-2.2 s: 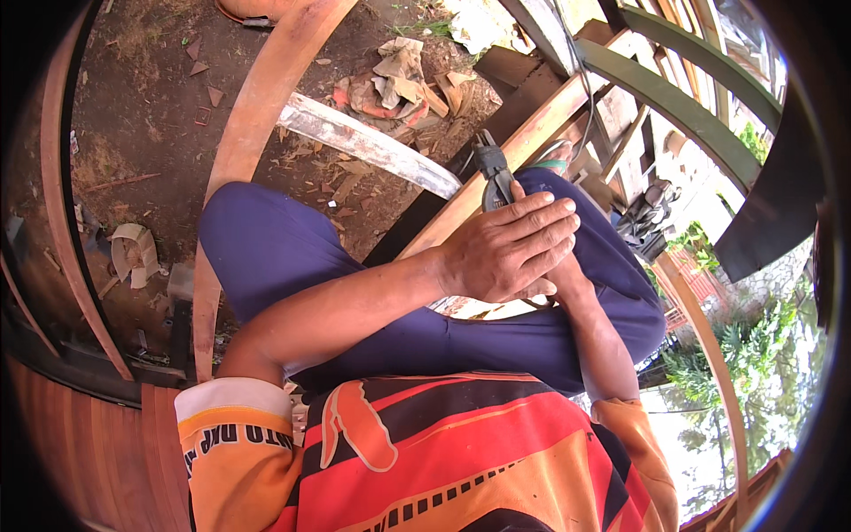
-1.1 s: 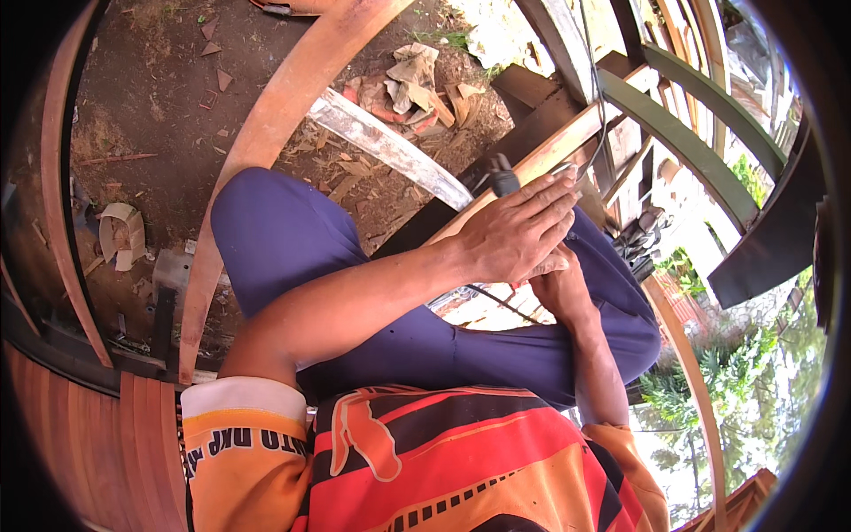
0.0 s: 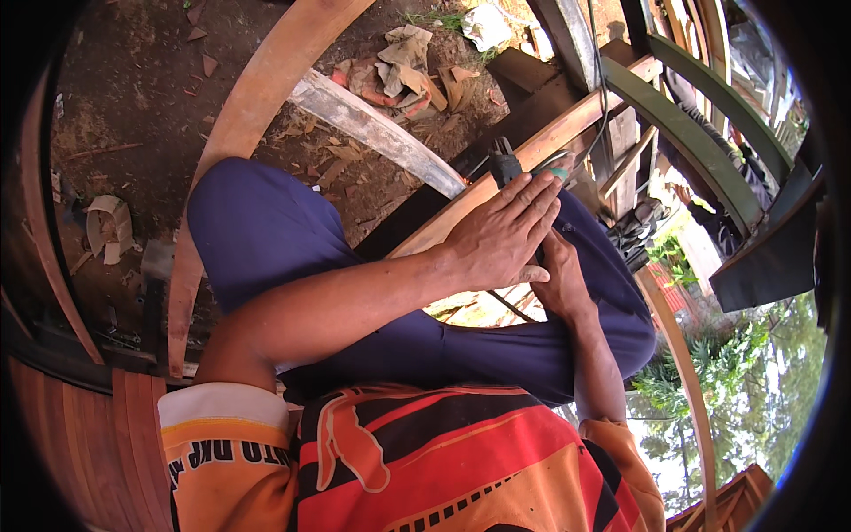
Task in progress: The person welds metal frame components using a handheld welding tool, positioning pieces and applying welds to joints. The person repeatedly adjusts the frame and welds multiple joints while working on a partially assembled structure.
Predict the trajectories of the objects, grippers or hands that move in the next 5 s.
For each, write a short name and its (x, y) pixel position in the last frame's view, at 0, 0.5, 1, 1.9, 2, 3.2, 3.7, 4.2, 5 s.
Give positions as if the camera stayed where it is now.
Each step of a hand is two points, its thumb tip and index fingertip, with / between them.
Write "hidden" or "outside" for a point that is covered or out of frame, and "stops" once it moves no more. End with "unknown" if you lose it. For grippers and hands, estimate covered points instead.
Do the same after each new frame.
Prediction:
black welding electrode holder: (511, 177) (508, 198) (521, 172) (516, 216) (517, 215) (507, 172) (517, 215) (517, 218) (510, 167)
left hand: (546, 279)/(551, 200) (540, 249)/(533, 167) (543, 264)/(550, 201) (533, 258)/(530, 174) (532, 257)/(526, 174) (537, 254)/(541, 193) (530, 251)/(521, 167) (530, 251)/(519, 166) (538, 254)/(538, 188)
right hand: (523, 258)/(526, 227) (522, 250)/(532, 199) (532, 260)/(534, 215) (521, 258)/(527, 205) (521, 259)/(527, 205) (525, 256)/(524, 225) (521, 251)/(527, 195) (521, 251)/(525, 197) (524, 253)/(526, 211)

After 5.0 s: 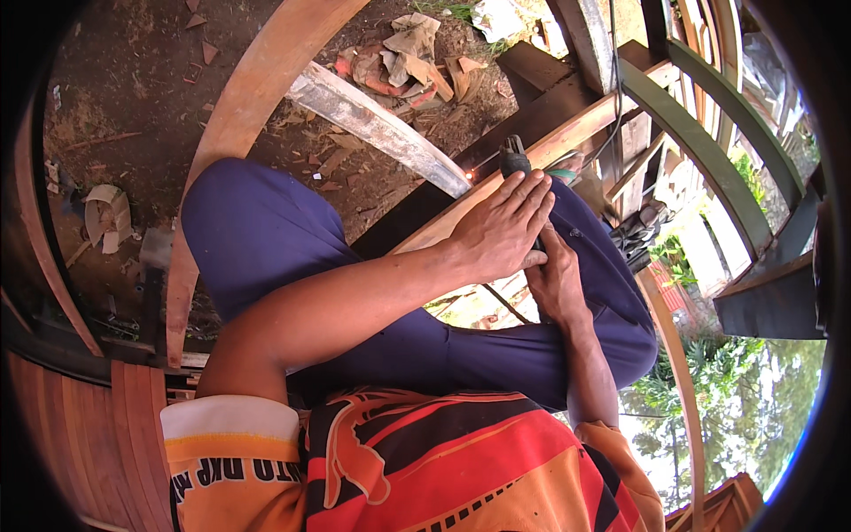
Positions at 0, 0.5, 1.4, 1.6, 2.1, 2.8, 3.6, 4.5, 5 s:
black welding electrode holder: (519, 169) (509, 163) (520, 216) (522, 220) (512, 167) (523, 218) (520, 216) (511, 167) (519, 210)
left hand: (543, 259)/(547, 192) (540, 254)/(538, 184) (535, 253)/(521, 163) (536, 256)/(525, 168) (541, 257)/(540, 188) (535, 253)/(526, 171) (532, 253)/(518, 162) (539, 252)/(534, 185) (536, 245)/(524, 168)
right hand: (529, 257)/(533, 215) (525, 255)/(533, 205) (525, 255)/(532, 200) (524, 252)/(533, 199) (525, 256)/(533, 208) (521, 250)/(532, 198) (520, 252)/(531, 199) (525, 252)/(530, 205) (523, 244)/(529, 191)

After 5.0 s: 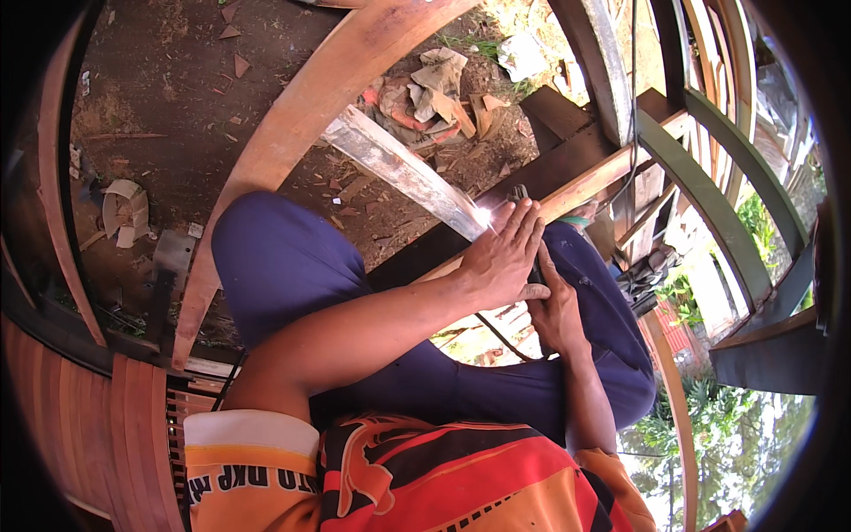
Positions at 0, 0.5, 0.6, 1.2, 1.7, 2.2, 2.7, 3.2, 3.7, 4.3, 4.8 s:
black welding electrode holder: (533, 261) (540, 240) (541, 236) (549, 208) (527, 233) (530, 278) (532, 275) (528, 220) (524, 217) (532, 268) (533, 267)
left hand: (546, 295)/(541, 220) (531, 272)/(529, 198) (532, 269)/(534, 197) (560, 315)/(572, 240) (544, 337)/(556, 259) (544, 325)/(542, 234) (538, 323)/(537, 225) (554, 323)/(554, 241) (552, 319)/(545, 234) (544, 312)/(531, 209) (545, 312)/(530, 210)
right hand: (534, 294)/(544, 243) (523, 263)/(510, 240) (523, 254)/(510, 230) (542, 290)/(554, 260) (526, 313)/(536, 281) (525, 305)/(542, 259) (526, 309)/(540, 257) (530, 299)/(541, 263) (527, 296)/(541, 252) (530, 297)/(538, 244) (529, 297)/(538, 245)

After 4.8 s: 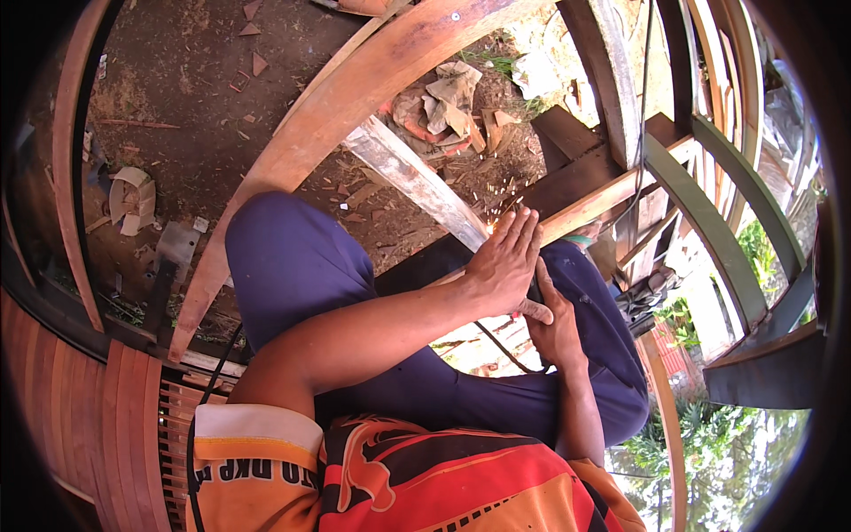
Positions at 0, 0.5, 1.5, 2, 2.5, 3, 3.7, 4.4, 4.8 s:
black welding electrode holder: (535, 279) (568, 243) (528, 271) stops
left hand: (545, 323)/(535, 224) (558, 176)/(511, 104) (435, 202)/(438, 189) (463, 217)/(470, 183) (473, 203)/(473, 191) (480, 203)/(476, 189) (473, 205)/(477, 192) (473, 220)/(476, 187) (479, 204)/(477, 193)
right hand: (529, 308)/(541, 258) (557, 290)/(585, 242) (529, 318)/(545, 270) (528, 321)/(543, 272) (530, 316)/(544, 269) stops

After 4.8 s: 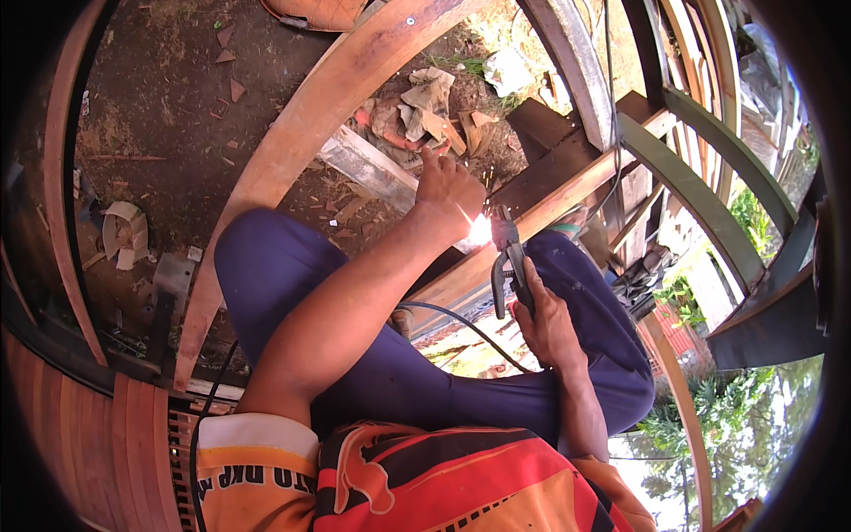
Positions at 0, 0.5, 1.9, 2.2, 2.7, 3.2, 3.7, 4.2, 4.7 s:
black welding electrode holder: (513, 263) (513, 263) (509, 260) (512, 262) (509, 260) (521, 246) (510, 256) (503, 258) (487, 255)
left hand: (460, 204)/(458, 194) (457, 209)/(455, 192) (454, 201)/(457, 187) (465, 201)/(461, 190) (465, 198)/(461, 190) (460, 197)/(459, 191) (454, 201)/(457, 190) (450, 204)/(451, 185) (434, 213)/(436, 170)
right hand: (520, 305)/(530, 255) (522, 309)/(530, 256) (520, 301)/(528, 254) (518, 302)/(527, 251) (518, 300)/(527, 253) (525, 290)/(538, 242) (520, 296)/(528, 251) (509, 299)/(518, 251) (485, 292)/(493, 243)

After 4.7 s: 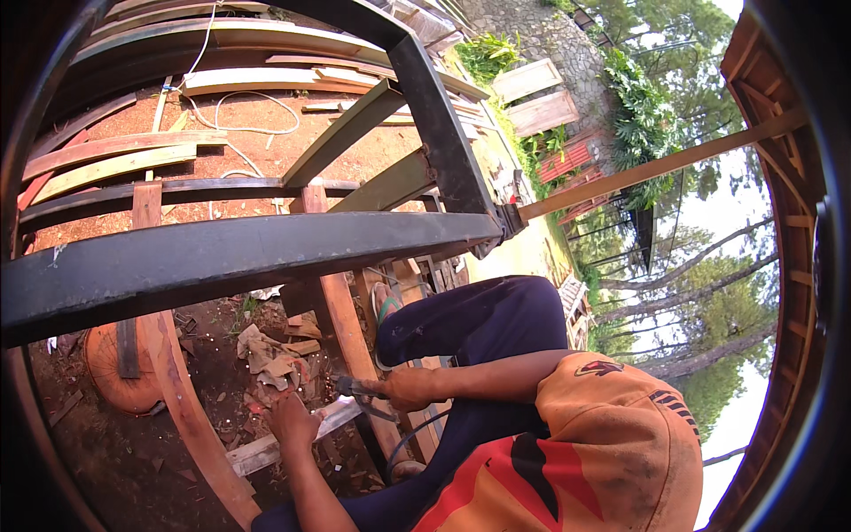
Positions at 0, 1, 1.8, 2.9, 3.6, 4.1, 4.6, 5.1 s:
black welding electrode holder: (368, 391) (277, 383) (304, 389) (353, 352) (313, 303) (310, 314) (298, 321) (301, 314)
left hand: (322, 414)/(294, 397) (229, 525)/(206, 499) outside (238, 530)/outside (261, 531)/outside (254, 521)/outside outside unknown
right hand: (396, 404)/(363, 381) (314, 390)/(294, 366) (351, 386)/(324, 370) (373, 373)/(357, 351) (323, 326)/(321, 315) (332, 339)/(324, 324) (326, 346)/(312, 325) (334, 337)/(322, 313)

